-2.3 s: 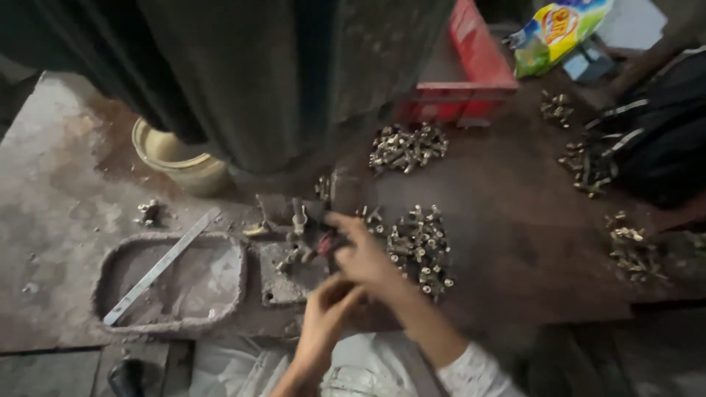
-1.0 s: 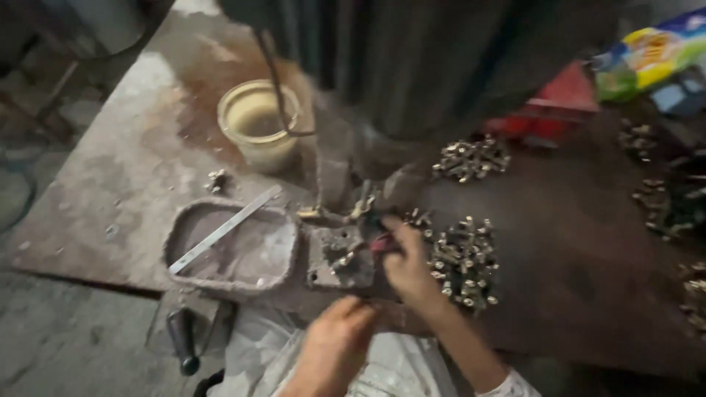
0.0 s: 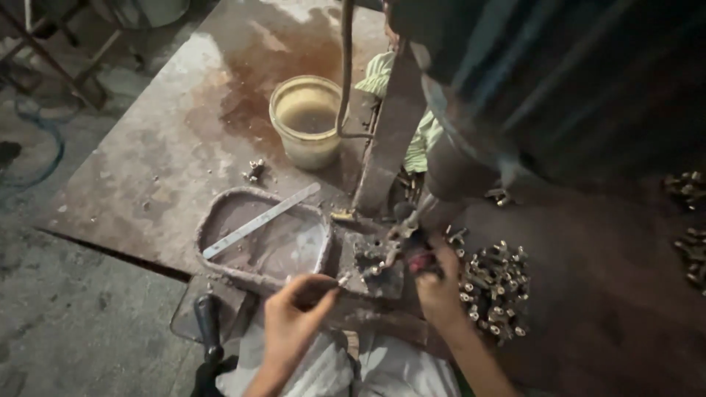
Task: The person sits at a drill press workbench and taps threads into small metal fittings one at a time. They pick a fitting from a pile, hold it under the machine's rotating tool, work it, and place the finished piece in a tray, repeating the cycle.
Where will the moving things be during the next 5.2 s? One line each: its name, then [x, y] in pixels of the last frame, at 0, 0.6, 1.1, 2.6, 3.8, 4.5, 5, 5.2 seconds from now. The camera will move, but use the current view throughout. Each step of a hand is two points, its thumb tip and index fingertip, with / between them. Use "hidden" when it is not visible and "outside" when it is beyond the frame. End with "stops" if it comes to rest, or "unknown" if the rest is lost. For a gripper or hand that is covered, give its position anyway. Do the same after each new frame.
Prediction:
red-handled locking pliers: [419, 255] [431, 243] [426, 245] [430, 241] [416, 319] [417, 253] stops
small metal valve fitting: [407, 227] [416, 215] [413, 217] [413, 213] hidden hidden hidden hidden
small metal valve fitting: [363, 253] [363, 253] [363, 253] [385, 225] [370, 288] [402, 224] [392, 233] [390, 226]
small tapered metal pin: [342, 281] [387, 272] [397, 272] hidden hidden hidden hidden hidden
left hand: [333, 294]/[330, 283] [382, 290]/[378, 276] [388, 298]/[391, 279] [406, 244]/[391, 198] [374, 304]/[376, 285] [403, 248]/[400, 216] [430, 312]/[436, 302] [438, 306]/[440, 296]
right hand: [425, 268]/[436, 239] [434, 259]/[442, 227] [430, 258]/[437, 227] [432, 257]/[443, 224] [424, 327]/[418, 299] [417, 258]/[415, 233] [427, 273]/[432, 245] [425, 275]/[429, 240]

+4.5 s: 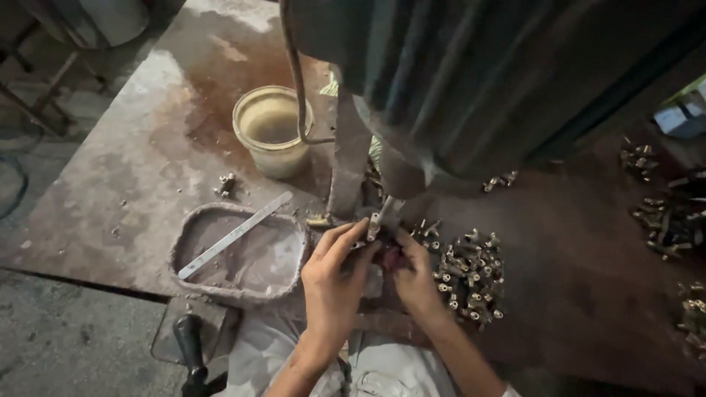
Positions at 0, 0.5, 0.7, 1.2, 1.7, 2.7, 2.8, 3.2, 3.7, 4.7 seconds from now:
red-handled locking pliers: [390, 251] [391, 259] [389, 256] [405, 224] [401, 224] [395, 254] [402, 253] [403, 252] [402, 247] [395, 248]
small metal valve fitting: [374, 226] [371, 234] [370, 229] [374, 214] [373, 214] [380, 223] [385, 221] [388, 223] [387, 219] [379, 220]
small metal valve fitting: [357, 259] [357, 259] [357, 259] [357, 259] [357, 259] [357, 259] [357, 259] [357, 259] [357, 259] [339, 270]
small metal valve fitting: hidden hidden hidden [426, 297] [385, 254] [356, 268] stops
small tapered metal pin: hidden hidden hidden hidden [429, 286] [335, 276] [325, 275] [283, 271] [354, 277] hidden
left hand: [369, 249]/[363, 219] [409, 307]/[414, 296] [418, 300]/[419, 291] [403, 316]/[408, 292] [361, 293]/[375, 259] [268, 283]/[278, 271] [273, 288]/[280, 281] [277, 277]/[282, 267] [347, 299]/[343, 287] [338, 287]/[332, 265]
right hand: [391, 257]/[386, 233] [403, 270]/[404, 243] [401, 272]/[401, 238] [416, 232]/[401, 203] [420, 241]/[399, 204] [395, 270]/[404, 239] [406, 269]/[411, 236] [405, 267]/[413, 234] [410, 262]/[415, 229] [403, 261]/[407, 232]

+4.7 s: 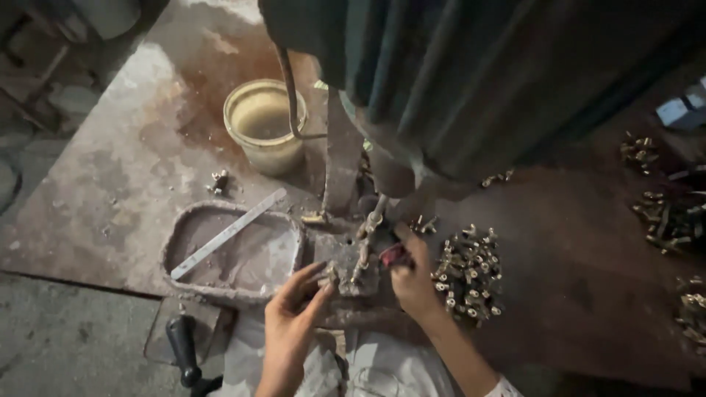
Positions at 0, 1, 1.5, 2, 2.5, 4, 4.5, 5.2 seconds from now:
red-handled locking pliers: [390, 249] [386, 259] [371, 294] [373, 276] [393, 252] [390, 231] stops
small metal valve fitting: [374, 221] [368, 239] hidden hidden hidden hidden hidden hidden
small metal valve fitting: [329, 276] [341, 254] [345, 290] [365, 253] [382, 219] [357, 219] stops
small metal valve fitting: hidden hidden hidden hidden hidden [410, 301] [398, 279] [368, 303]
left hand: [330, 292]/[324, 269] [330, 279]/[343, 253] [330, 302]/[332, 288] [316, 313]/[317, 294] [362, 244]/[359, 217] [390, 314]/[393, 288] [377, 316]/[385, 281] [366, 305]/[369, 284]
right hand: [399, 262]/[402, 233] [397, 277]/[395, 245] [384, 308]/[385, 278] [390, 286]/[370, 259] [407, 269]/[412, 245] [398, 242]/[372, 213] [402, 245]/[384, 210] [400, 240]/[382, 211]

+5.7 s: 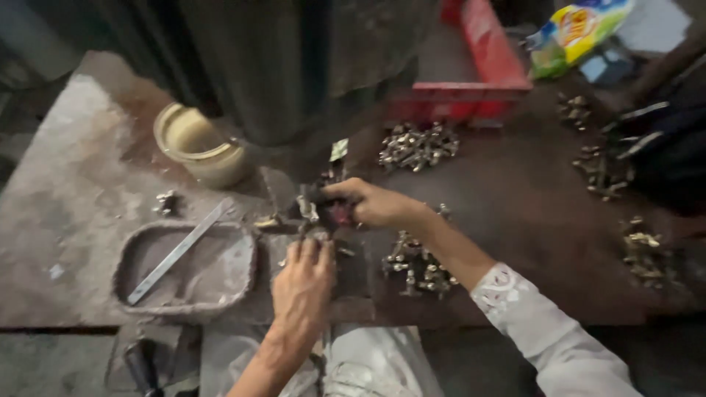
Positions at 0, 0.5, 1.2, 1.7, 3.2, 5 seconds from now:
red-handled locking pliers: [336, 210] [336, 229] [360, 237] [354, 230] [356, 240] [330, 243]
small metal valve fitting: [308, 206] [320, 201] [341, 210] [335, 202] hidden hidden
small metal valve fitting: [296, 251] [296, 251] [296, 251] [296, 251] [312, 218] [314, 216]
small metal valve fitting: [312, 235] [300, 249] stops
small tapered metal pin: hidden hidden [230, 288] [295, 276] hidden hidden
left hand: [323, 263]/[325, 247] [325, 294]/[332, 281] [226, 281]/[232, 269] [288, 296]/[284, 282] [302, 255]/[316, 216] [393, 277]/[398, 263]
right hand: [361, 214]/[333, 189] [353, 235]/[345, 204] [361, 255]/[368, 218] [362, 245]/[362, 212] [353, 256]/[338, 228] [339, 259]/[346, 230]

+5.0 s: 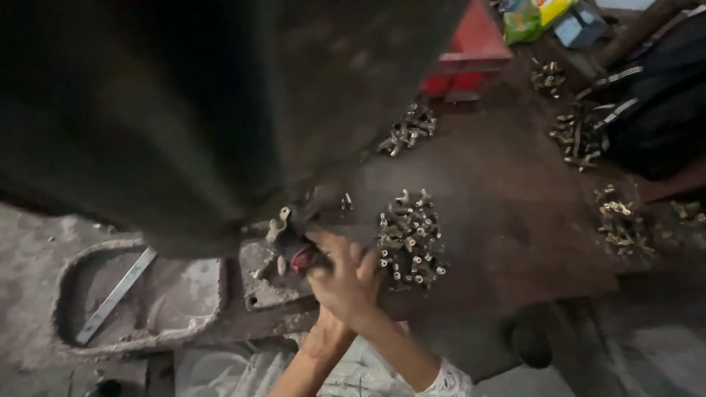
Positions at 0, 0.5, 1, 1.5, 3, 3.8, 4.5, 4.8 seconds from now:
red-handled locking pliers: [300, 254] [305, 228] [314, 223] [308, 238] [319, 234] [312, 245] [320, 259] [308, 298]
small metal valve fitting: [280, 224] [268, 231] [278, 224] [283, 214] [295, 208] [291, 219] [296, 243] [273, 241]
small metal valve fitting: [265, 267] [265, 267] [265, 267] [265, 267] [265, 267] [243, 295] [249, 284] [252, 279]
small metal valve fitting: hidden [324, 313] [292, 282] [250, 272] stops
left hand: [372, 281]/[375, 266] [326, 316]/[325, 293] [290, 304]/[294, 278] [332, 324]/[341, 304] [273, 306]/[266, 293] [247, 310]/[235, 285] [236, 293]/[240, 254] [256, 294]/[254, 279]
right hand: [311, 269]/[316, 238] [320, 234]/[291, 211] [315, 231]/[290, 213] [330, 242]/[321, 212] [330, 246]/[330, 214] [324, 252]/[321, 222] [341, 266]/[329, 242] [323, 298]/[303, 269]

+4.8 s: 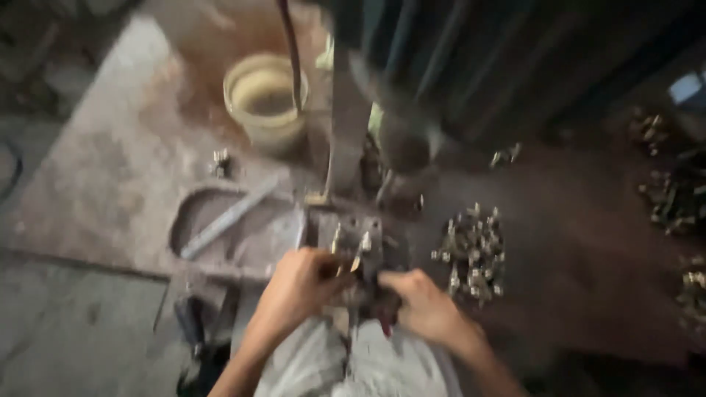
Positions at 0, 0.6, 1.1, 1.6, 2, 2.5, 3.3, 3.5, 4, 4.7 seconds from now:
red-handled locking pliers: [382, 302] [387, 267] [389, 266] [386, 255] [404, 239] [401, 235] [402, 237] [396, 243] [396, 258] [402, 261]
small metal valve fitting: [349, 268] [375, 240] [365, 238] [357, 236] [370, 227] [369, 222] [370, 220] [368, 217] [386, 227] [389, 231]
small metal valve fitting: hidden hidden hidden hidden [396, 285] [385, 297] [357, 280] stops
small tapered metal pin: hidden hidden hidden hidden [411, 273] [411, 273] hidden hidden hidden [345, 305]
left hand: [349, 281]/[347, 269] [375, 266]/[371, 235] [397, 326]/[410, 306] [411, 308]/[417, 296] [400, 316]/[409, 285] [397, 307]/[400, 281] [411, 281]/[412, 270] [413, 303]/[412, 288] [269, 304]/[275, 296] [338, 318]/[338, 310]
right hand: [394, 306]/[384, 275] [398, 287]/[395, 252] [402, 275]/[405, 243] [403, 263]/[398, 230] [398, 250]/[381, 225] [401, 244]/[388, 214] [391, 247]/[379, 223] [397, 249]/[394, 225] [403, 268]/[411, 243] [404, 274]/[411, 242]

